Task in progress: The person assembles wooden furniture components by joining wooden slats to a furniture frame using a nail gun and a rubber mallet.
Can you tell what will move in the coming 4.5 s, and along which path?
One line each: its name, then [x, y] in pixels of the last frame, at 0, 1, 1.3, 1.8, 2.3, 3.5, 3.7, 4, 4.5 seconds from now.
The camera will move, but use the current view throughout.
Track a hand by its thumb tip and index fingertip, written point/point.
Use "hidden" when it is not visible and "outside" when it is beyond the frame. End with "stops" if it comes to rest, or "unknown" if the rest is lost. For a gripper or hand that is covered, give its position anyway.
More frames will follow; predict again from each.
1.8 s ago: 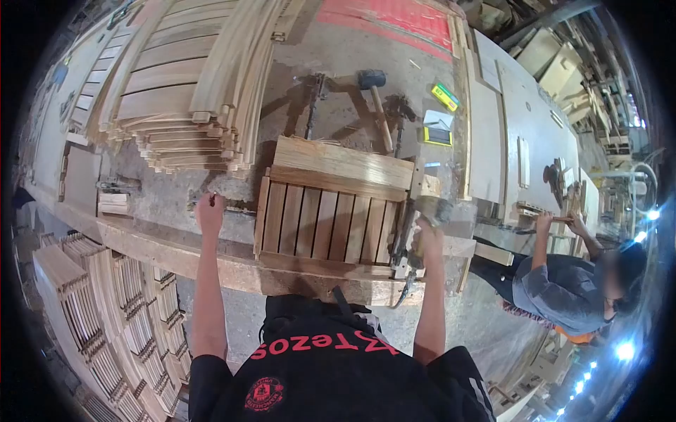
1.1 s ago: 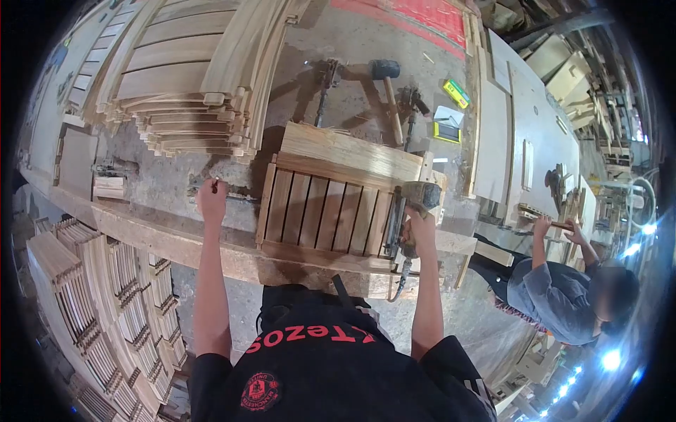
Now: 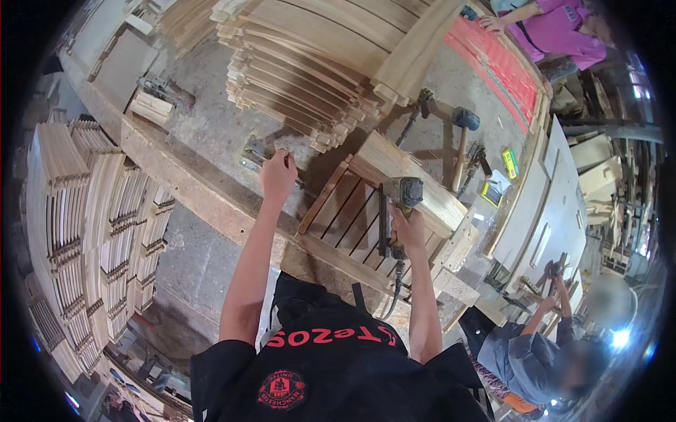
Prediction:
pneumatic nail gun: [397, 209] [319, 262] [319, 262] [351, 280] [391, 301] [415, 313] [404, 308] [393, 301] [410, 321]
right hand: [392, 207]/[392, 211] [323, 287]/[328, 265] [323, 288]/[329, 267] [351, 301]/[359, 281] [388, 321]/[396, 299] [410, 328]/[416, 312] [403, 326]/[407, 307] [393, 322]/[396, 301] [402, 331]/[407, 325]

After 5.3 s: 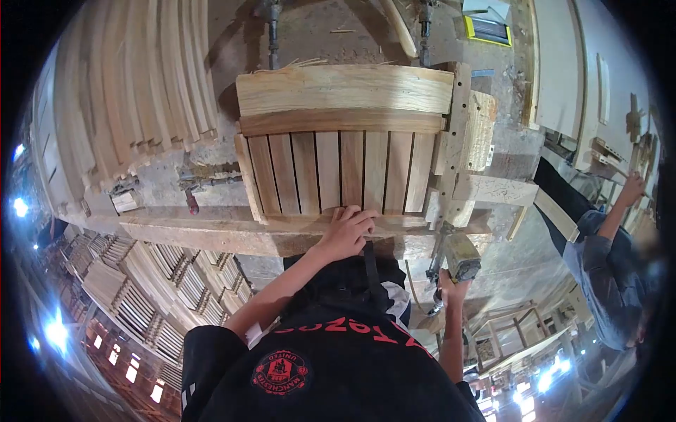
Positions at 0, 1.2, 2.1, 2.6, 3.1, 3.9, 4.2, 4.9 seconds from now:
pneumatic nail gun: [454, 262] [450, 257] [469, 254] [490, 193] stops
red-handled toggle clamp: [201, 181] [201, 181] [201, 181] [206, 178] [182, 183] stops
red-handled toggle clamp: [272, 19] [272, 19] [272, 19] [272, 19] [272, 19] [272, 19] [272, 5] outside
thick curved wooden block: [343, 90] [343, 90] [343, 90] [343, 90] [343, 90] [343, 90] [343, 90] [363, 78]
left hand: [359, 237]/[366, 232] [348, 236]/[344, 228] [263, 216]/[242, 205] [176, 222]/[185, 201] [89, 288]/[95, 282] [248, 211]/[238, 206] [266, 211]/[255, 211] [257, 212]/[252, 212]
right hand: [443, 270]/[447, 271] [438, 267]/[439, 270] [456, 261]/[460, 262] [501, 196]/[510, 191] [309, 160]/[307, 132] [252, 166]/[255, 140] [286, 5]/[257, 20] [251, 116]/[288, 81]

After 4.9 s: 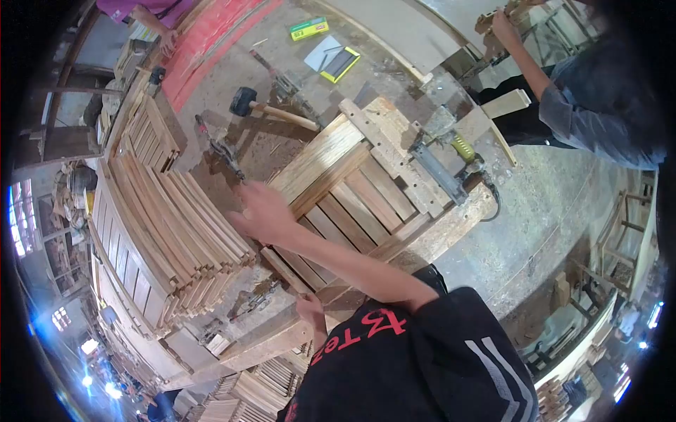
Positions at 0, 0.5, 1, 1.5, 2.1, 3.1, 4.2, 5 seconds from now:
slatted wooden panel: [346, 222] [346, 222] [336, 225] [342, 227] [229, 315] [127, 301] stops
slatted wooden panel: [125, 258] [125, 258] [125, 258] [125, 258] [125, 258] [125, 258] [127, 258] [206, 266]
thick curved wooden block: [312, 164] [301, 173] [290, 180] stops
left hand: [310, 293]/[307, 296] [304, 295]/[291, 295] [307, 267]/[285, 272] [313, 318]/[312, 317] [230, 398]/[231, 382] [134, 330]/[133, 340] [146, 342]/[144, 345] [212, 361]/[216, 336]
right hand: [232, 216]/[240, 195] [294, 185]/[300, 167] [461, 214]/[454, 212] [400, 205]/[397, 202] [206, 360]/[191, 328] [168, 332]/[166, 325] [133, 274]/[137, 249] [276, 325]/[276, 295]

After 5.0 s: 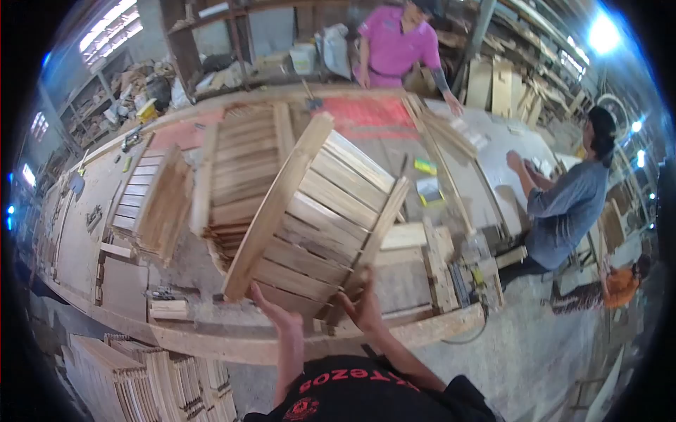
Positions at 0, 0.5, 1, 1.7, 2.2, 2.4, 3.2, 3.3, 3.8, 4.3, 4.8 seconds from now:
slatted wooden panel: [317, 227] [373, 285] [377, 288] [375, 291] [373, 291] [374, 290] [376, 288] [377, 287] [375, 285] [374, 292] [374, 292]
red-handled toggle clamp: [257, 301] [257, 301] [257, 301] [257, 301] [257, 301] [258, 302] [287, 292] [295, 289] [296, 291] [289, 284] [292, 290]
left hand: [250, 288]/[254, 280] [332, 260]/[317, 273] [348, 290]/[329, 293] [324, 303]/[314, 303] [325, 293]/[316, 296] [257, 294]/[255, 297] [270, 287]/[272, 299] [283, 288]/[281, 300] [302, 293]/[296, 298] [294, 287]/[292, 292] [290, 291]/[288, 297]
right hand: [343, 297]/[363, 275] [402, 314]/[405, 301] [400, 314]/[404, 307] [398, 314]/[404, 306] [399, 314]/[404, 308] [400, 312]/[405, 307] [402, 311]/[408, 306] [402, 311]/[408, 306] [402, 310]/[408, 304] [408, 150]/[409, 153] [400, 165]/[406, 175]

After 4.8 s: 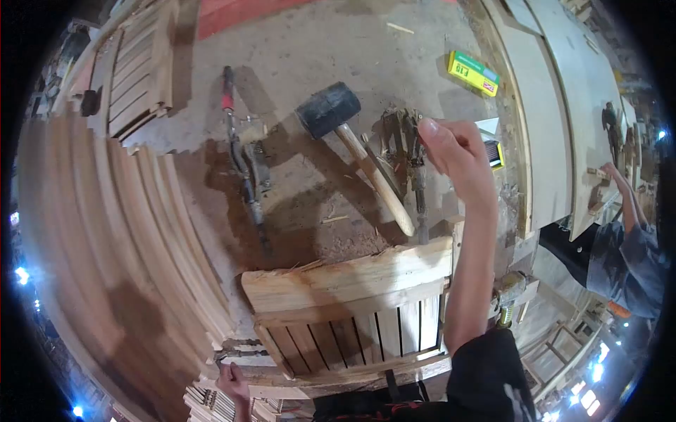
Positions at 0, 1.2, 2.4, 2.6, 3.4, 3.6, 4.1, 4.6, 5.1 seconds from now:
pneumatic nail gun: [508, 299] [508, 299] [493, 302] [494, 294] [454, 331] [452, 333] [417, 346] [349, 354] [299, 356]
red-handled toggle clamp: [235, 354] [231, 362] [231, 371] [229, 383] [225, 386] [224, 386] [224, 391] [211, 395] [206, 393]
red-handled toggle clamp: [242, 158] [243, 153] [248, 195] [248, 195] [248, 195] [248, 195] [248, 195] [248, 195] hidden
left hand: [231, 363]/[233, 376] [231, 364]/[234, 365] [229, 361]/[228, 361] [228, 365]/[228, 365] [226, 367]/[226, 368] [225, 369]/[226, 369] stops
right hand: [427, 120]/[443, 164] [207, 64]/[196, 97] [497, 313]/[515, 302] [502, 312]/[515, 303] [449, 346]/[449, 347] [446, 350]/[445, 348] [414, 367]/[413, 365] [338, 375]/[343, 373] [284, 376]/[294, 373]

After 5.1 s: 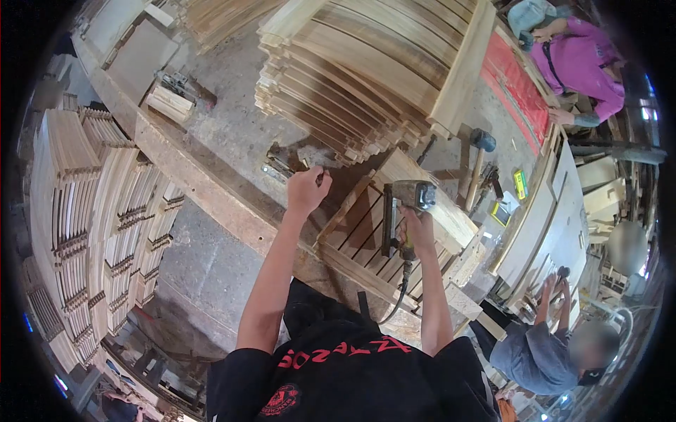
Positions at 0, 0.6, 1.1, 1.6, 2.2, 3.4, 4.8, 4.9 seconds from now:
pneumatic nail gun: [406, 209] [351, 265] [335, 274] [360, 288] [404, 310] [415, 324] [414, 256] [412, 233]
red-handled toggle clamp: [294, 171] [289, 170] [287, 170] [296, 176] [311, 180] [313, 179] [301, 176] [298, 177]
right hand: [403, 208]/[402, 214] [358, 286]/[363, 275] [344, 297]/[355, 273] [365, 309]/[375, 288] [397, 327]/[408, 308] [407, 341]/[417, 322] [406, 260]/[407, 266] [405, 235]/[406, 241]

